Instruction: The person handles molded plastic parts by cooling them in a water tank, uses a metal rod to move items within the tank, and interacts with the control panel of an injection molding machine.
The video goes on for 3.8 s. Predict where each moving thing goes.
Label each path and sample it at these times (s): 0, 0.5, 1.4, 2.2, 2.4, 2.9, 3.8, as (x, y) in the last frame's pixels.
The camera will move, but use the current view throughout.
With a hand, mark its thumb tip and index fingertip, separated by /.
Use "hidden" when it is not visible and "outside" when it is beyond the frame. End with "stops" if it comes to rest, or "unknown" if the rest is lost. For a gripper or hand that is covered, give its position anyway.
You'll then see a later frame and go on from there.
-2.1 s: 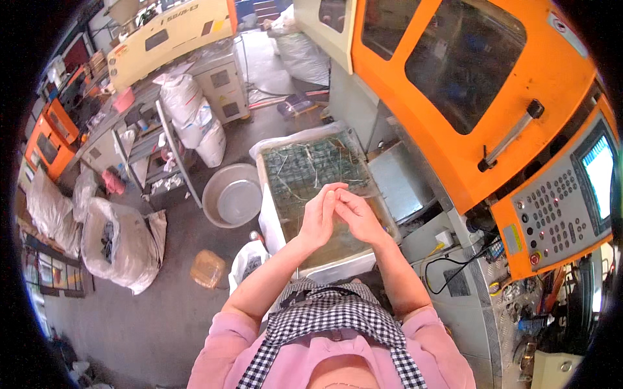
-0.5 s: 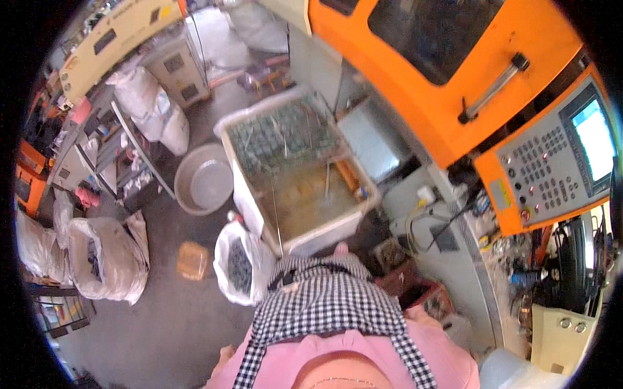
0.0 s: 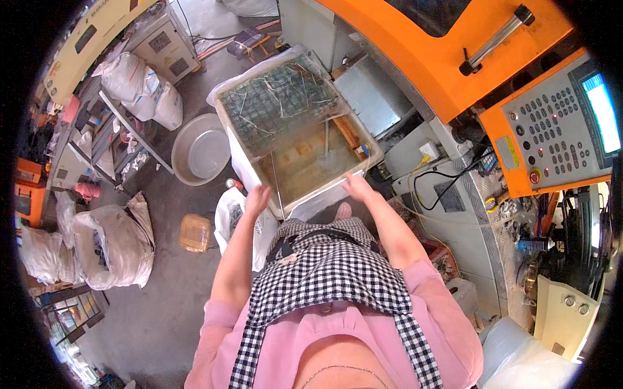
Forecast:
left hand: (264, 195)/(262, 196) (239, 269)/(235, 270) (250, 211)/(250, 216) (261, 209)/(261, 209) (255, 223)/(255, 224) (255, 259)/(257, 261) (298, 214)/(299, 216)
right hand: (340, 185)/(342, 179) (390, 251)/(391, 251) (351, 193)/(353, 192) (356, 201)/(359, 199) (358, 210)/(362, 207) (367, 215)/(371, 212) (339, 151)/(344, 144)

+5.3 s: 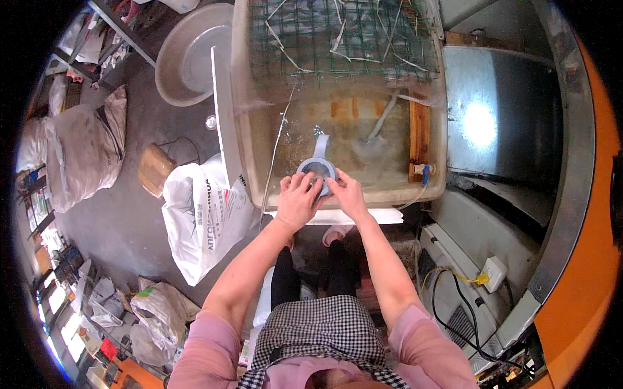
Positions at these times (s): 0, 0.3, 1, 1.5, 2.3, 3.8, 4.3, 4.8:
blue-gray molded plastic part with handle: (317, 169) (314, 171) (307, 173) (266, 132) (266, 132) (321, 134) hidden hidden
long thin metal rod: (276, 146) (276, 146) (276, 146) (276, 146) (273, 158) (372, 198) (371, 152) (375, 163)
thin gray plastic sprue: hidden (312, 173) (217, 215) hidden hidden hidden hidden hidden
left hand: (326, 200)/(322, 180) (324, 201)/(321, 180) (244, 215)/(240, 207) (183, 223)/(171, 224) (273, 230)/(270, 231) (283, 299)/(279, 293) (279, 288)/(275, 281) (285, 283)/(282, 277)
right hand: (330, 180)/(330, 171) (324, 184)/(330, 171) (334, 173)/(339, 175) (323, 144)/(335, 137) (272, 202)/(283, 196) (404, 275)/(410, 260) (398, 216)/(403, 202) (399, 237)/(403, 224)

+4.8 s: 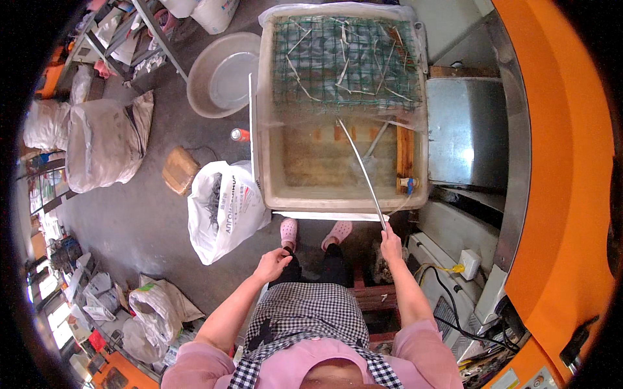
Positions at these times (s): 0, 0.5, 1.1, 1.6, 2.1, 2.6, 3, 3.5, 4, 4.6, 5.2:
long thin metal rod: (365, 172) (357, 156) (354, 158) (355, 163) (355, 163) (352, 161) (350, 152) (362, 162) (361, 155) (357, 154) (356, 162)
right hand: (383, 230)/(387, 222) (368, 203)/(371, 195) (359, 206)/(363, 199) (372, 222)/(377, 211) (367, 216)/(371, 206) (367, 217)/(371, 207) (365, 197)/(369, 187) (370, 218)/(376, 209) (370, 203)/(375, 194) (362, 196)/(366, 189) (365, 214)/(369, 206)

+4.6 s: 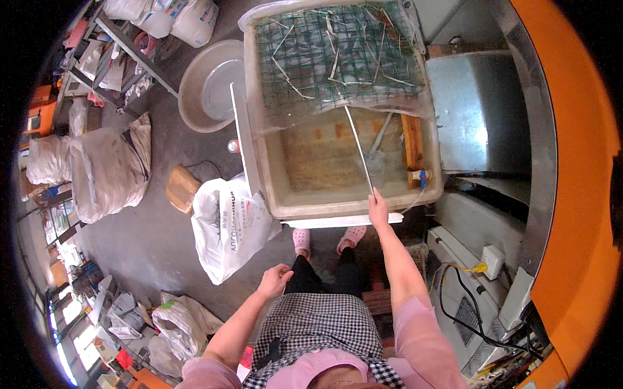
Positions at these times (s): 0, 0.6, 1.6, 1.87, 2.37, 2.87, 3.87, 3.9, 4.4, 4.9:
long thin metal rod: (361, 151) (361, 159) (369, 151) (370, 153) (379, 153) (377, 162) (261, 252) (257, 253) (233, 258) (261, 252)
left hand: (291, 274)/(288, 270) (287, 273)/(284, 270) (298, 275)/(294, 270) (298, 278)/(294, 273) (298, 281)/(294, 278) (292, 282)/(289, 280) (248, 287)/(247, 278) (245, 286)/(243, 277) (224, 276)/(224, 272) (237, 262)/(236, 254)
right hand: (370, 197)/(374, 189) (375, 217)/(379, 208) (377, 200)/(381, 191) (380, 208)/(384, 199) (385, 203)/(390, 195) (383, 216)/(386, 209) (359, 251)/(359, 249) (363, 253)/(363, 251) (381, 294)/(381, 292) (376, 307)/(373, 311)

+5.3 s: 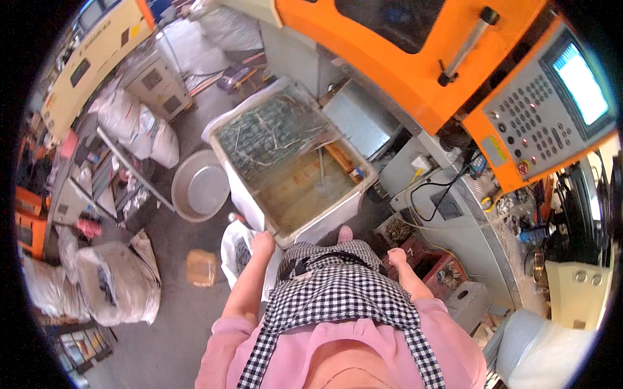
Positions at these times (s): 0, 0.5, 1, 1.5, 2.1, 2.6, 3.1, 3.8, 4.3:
long thin metal rod: (266, 225) (275, 242) (275, 222) (276, 217) (278, 229) (277, 234) hidden hidden hidden
left hand: (269, 238)/(267, 241) (269, 259)/(267, 259) (266, 259)/(262, 258) (271, 250)/(267, 252) (272, 254)/(271, 257) (274, 252)/(273, 255) (281, 244)/(280, 247) (275, 238)/(273, 237) (266, 233)/(262, 230)
right hand: (390, 252)/(390, 258) (390, 247)/(390, 249) (389, 247)/(389, 250) (390, 249)/(390, 250) (388, 246)/(389, 246) (389, 248)/(390, 249) (388, 248)/(389, 250) (383, 241)/(388, 239) (426, 109)/(439, 87)

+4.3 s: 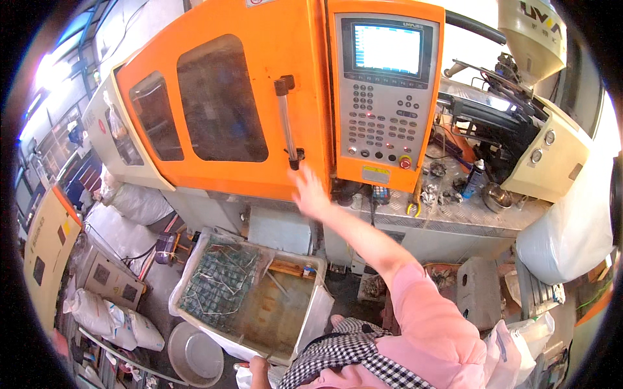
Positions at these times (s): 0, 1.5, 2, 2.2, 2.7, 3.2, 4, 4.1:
right hand: (302, 197)/(297, 174) (274, 85)/(273, 76) (274, 86)/(275, 85) stops

